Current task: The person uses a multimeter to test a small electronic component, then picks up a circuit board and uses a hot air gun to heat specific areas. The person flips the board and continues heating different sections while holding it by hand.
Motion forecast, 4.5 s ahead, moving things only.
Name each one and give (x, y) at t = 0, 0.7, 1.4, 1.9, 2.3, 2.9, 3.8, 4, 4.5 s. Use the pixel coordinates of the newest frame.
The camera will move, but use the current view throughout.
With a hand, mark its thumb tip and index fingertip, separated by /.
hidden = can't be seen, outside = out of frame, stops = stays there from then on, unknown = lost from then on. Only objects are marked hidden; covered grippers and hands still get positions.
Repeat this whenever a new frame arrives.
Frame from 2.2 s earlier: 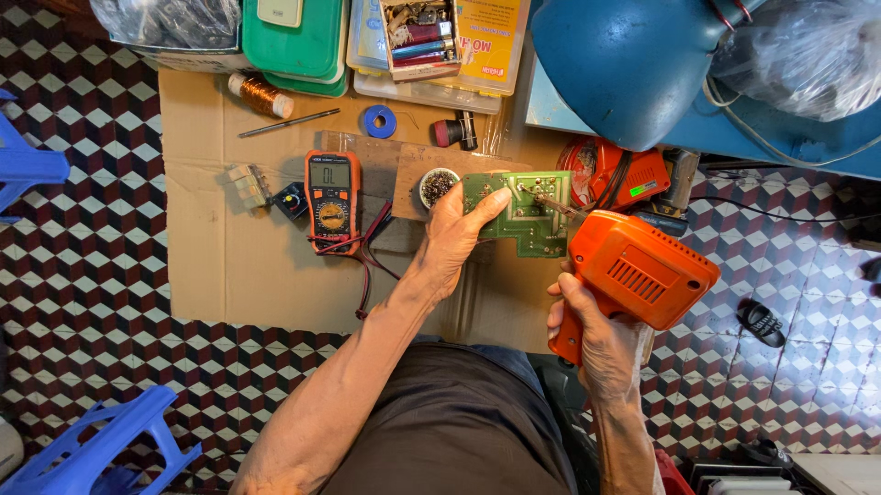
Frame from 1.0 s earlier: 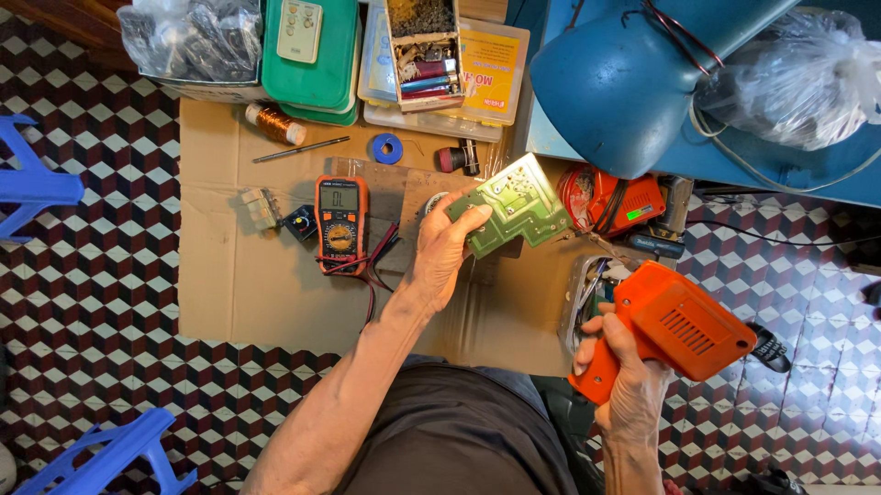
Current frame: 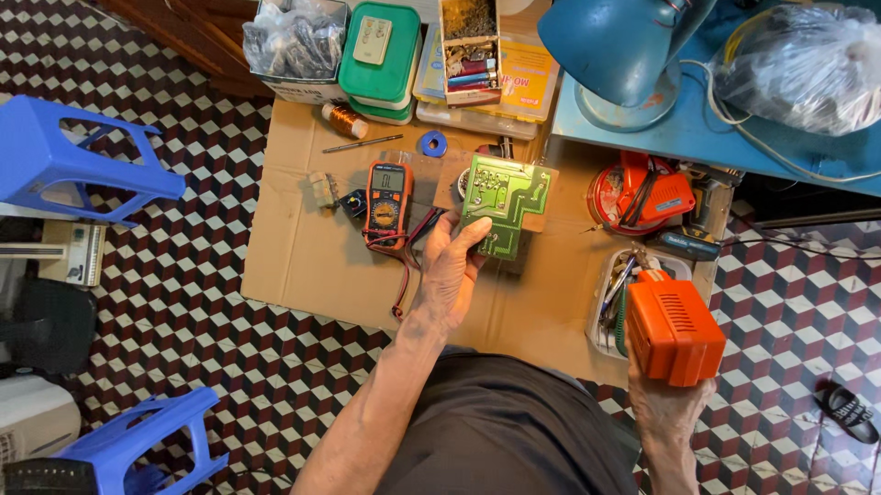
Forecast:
green circuit board: (502, 205) (516, 216) (531, 225) (527, 224) (527, 219) (520, 194) (532, 192) (553, 220) (554, 225)
orange soldering gun: (673, 327) (708, 335) (701, 320) (645, 292) (622, 272) stops
left hand: (483, 222)/(476, 202) (494, 232)/(488, 210) (507, 238)/(504, 218) (501, 233)/(503, 215) (498, 222)/(508, 207) (496, 197)/(507, 185) (528, 210)/(530, 201) (525, 226)/(539, 192) (525, 236)/(540, 196)
right hand: (630, 336)/(664, 324) (641, 327)/(652, 318) (689, 347)/(725, 347) (633, 324)/(675, 321) (635, 280)/(644, 272) (567, 201)/(568, 191) (561, 208)/(566, 191) (563, 207)/(565, 185) (583, 204)/(562, 182)

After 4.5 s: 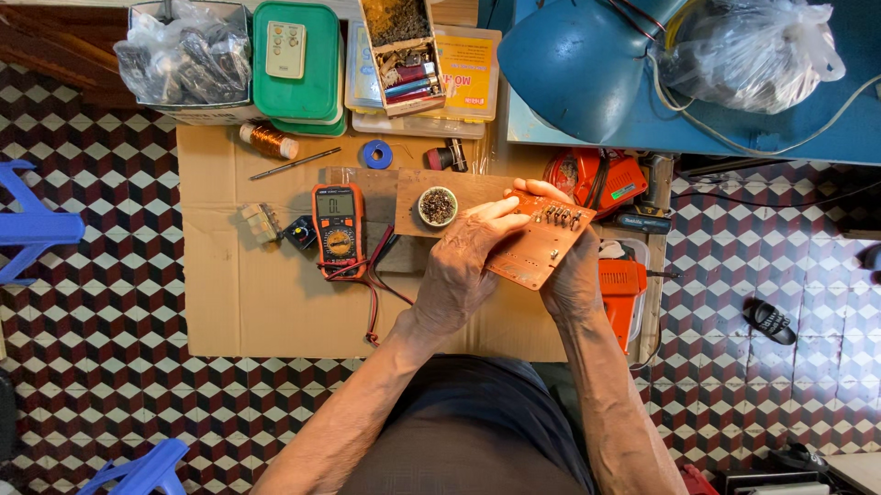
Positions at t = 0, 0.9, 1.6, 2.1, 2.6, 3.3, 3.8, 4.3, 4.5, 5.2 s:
green circuit board: (538, 238) (514, 219) (493, 214) (496, 219) (495, 226) stops
left hand: (509, 252)/(523, 214) (513, 237)/(514, 208) (494, 225)/(498, 210) (498, 239)/(502, 226) (496, 244)/(502, 232) stops
right hand: (568, 214)/(534, 183) (531, 222)/(532, 196) (542, 227)/(545, 192) (545, 230)/(545, 202) (544, 235)/(541, 208) stops

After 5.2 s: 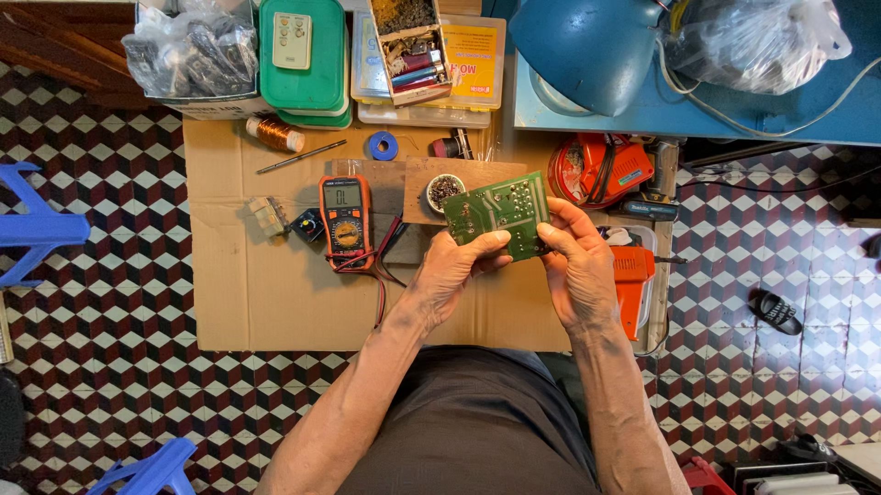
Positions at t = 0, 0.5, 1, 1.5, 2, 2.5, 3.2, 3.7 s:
green circuit board: (500, 217) (517, 215) (526, 218) (531, 228) (506, 224) (524, 231) (511, 201) (522, 203)
orange soldering gun: (630, 269) (630, 269) (630, 269) (630, 269) (630, 269) (630, 269) (619, 267) (703, 294)
left hand: (501, 234)/(506, 226) (500, 225)/(499, 206) (518, 244)/(519, 219) (556, 263)/(564, 231) (503, 228)/(505, 183) (512, 230)/(522, 194) (493, 206)/(501, 180) (510, 201)/(512, 175)
right hand: (546, 226)/(545, 202) (556, 218)/(560, 200) (558, 197)/(556, 184) (558, 196)/(537, 190) (551, 228)/(546, 211) (568, 225)/(559, 210) (605, 303)/(646, 286) (654, 311)/(675, 286)

